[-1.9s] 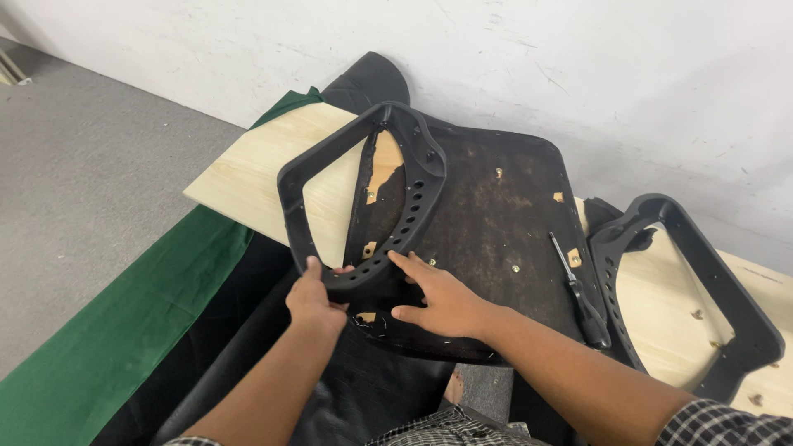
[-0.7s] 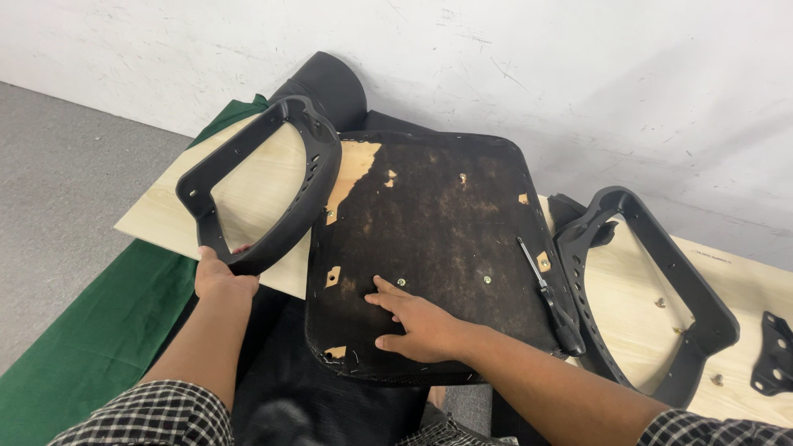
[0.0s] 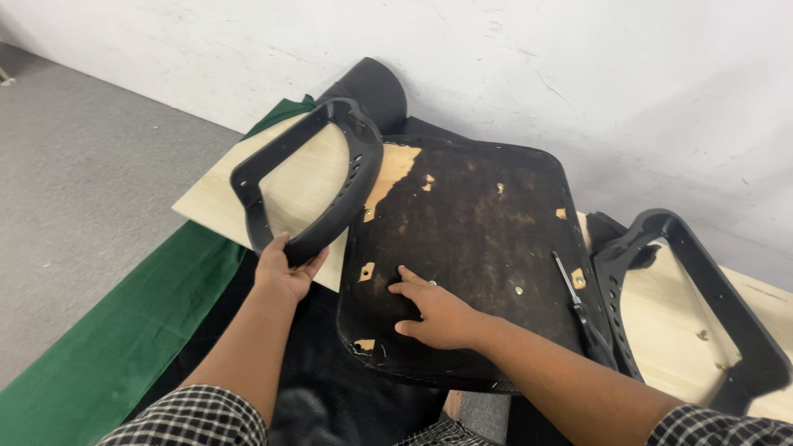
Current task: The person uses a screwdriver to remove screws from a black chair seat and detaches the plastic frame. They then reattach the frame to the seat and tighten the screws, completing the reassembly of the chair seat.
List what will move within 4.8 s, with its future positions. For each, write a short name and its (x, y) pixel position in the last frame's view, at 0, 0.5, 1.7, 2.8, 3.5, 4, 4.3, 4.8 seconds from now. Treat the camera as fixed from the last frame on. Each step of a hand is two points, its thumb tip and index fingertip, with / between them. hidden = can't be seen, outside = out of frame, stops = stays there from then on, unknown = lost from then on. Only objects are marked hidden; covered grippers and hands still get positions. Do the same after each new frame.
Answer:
black plastic armrest frame: (307, 183) (300, 186) (274, 189) stops
black-handled screwdriver: (582, 312) (582, 312) (582, 312) (582, 312) (582, 312) (598, 305) (596, 305) (575, 307)
left hand: (284, 235)/(298, 243) (269, 241)/(282, 245) (375, 240)/(365, 251) (542, 301)/(526, 305) (596, 308)/(584, 314) (599, 323)/(578, 327) (588, 320)/(570, 329) (567, 319)/(545, 316)
right hand: (401, 328)/(393, 288) (404, 334)/(388, 291) (416, 309)/(412, 280) (583, 319)/(577, 308) (626, 348)/(623, 331) (610, 394)/(618, 358) (612, 392)/(619, 367) (617, 383)/(628, 368)

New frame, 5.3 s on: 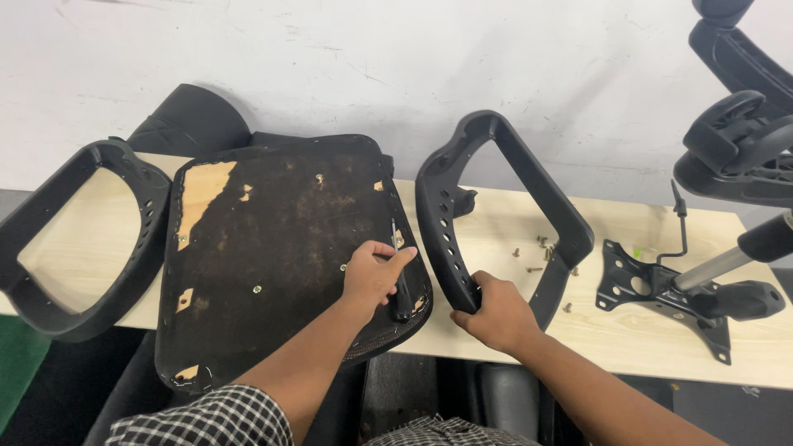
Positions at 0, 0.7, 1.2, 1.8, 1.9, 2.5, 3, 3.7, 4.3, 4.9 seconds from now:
black plastic armrest frame: (502, 223) (364, 168) (266, 182) (290, 181) (298, 175) (337, 147) (364, 156) (369, 153) (348, 146) (356, 138)
left hand: (416, 252)/(395, 256) (346, 233)/(346, 227) (260, 232)/(267, 227) (264, 188)/(283, 208) (264, 180)/(291, 204) (279, 152)/(328, 196) (324, 163)/(348, 204) (356, 192)/(362, 207) (323, 164)/(331, 181) (361, 192)/(353, 198)
right hand: (456, 318)/(473, 293) (385, 305)/(387, 265) (343, 248)/(356, 215) (366, 233)/(371, 250) (374, 230)/(379, 247) (411, 212)/(420, 215) (436, 215)/(441, 218) (440, 219)/(444, 224) (426, 210)/(432, 217) (426, 208)/(433, 214)

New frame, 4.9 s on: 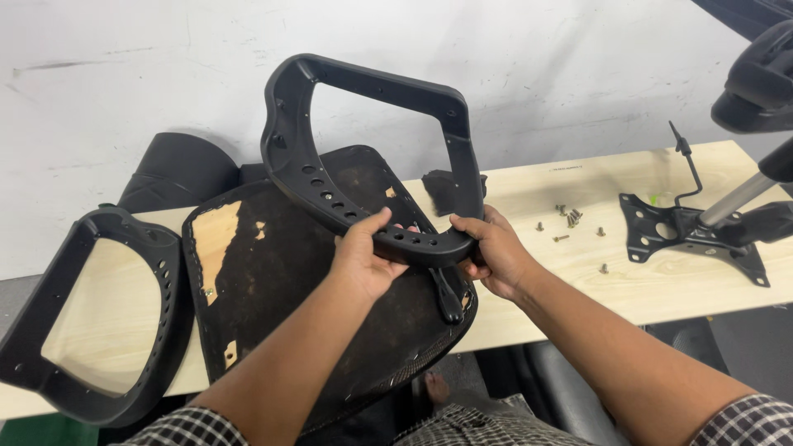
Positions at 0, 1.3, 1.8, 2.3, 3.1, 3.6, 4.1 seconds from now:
black plastic armrest frame: (374, 161) (178, 243) (107, 284) (111, 303) (108, 294) (113, 286) (117, 292)
black-handled screwdriver: (442, 285) (442, 285) (442, 285) (442, 285) (441, 277) (443, 272) (477, 290)
left hand: (387, 213)/(376, 220) (193, 297)/(201, 290) (138, 330)/(148, 323) (138, 336)/(155, 341) (225, 320)/(198, 368) (223, 322)/(179, 312) (215, 344)/(180, 341)
right hand: (457, 216)/(462, 220) (287, 282)/(293, 269) (345, 292)/(338, 291) (355, 293)/(350, 291) (442, 301)/(458, 263) (460, 288)/(460, 267) (448, 307)/(479, 315)

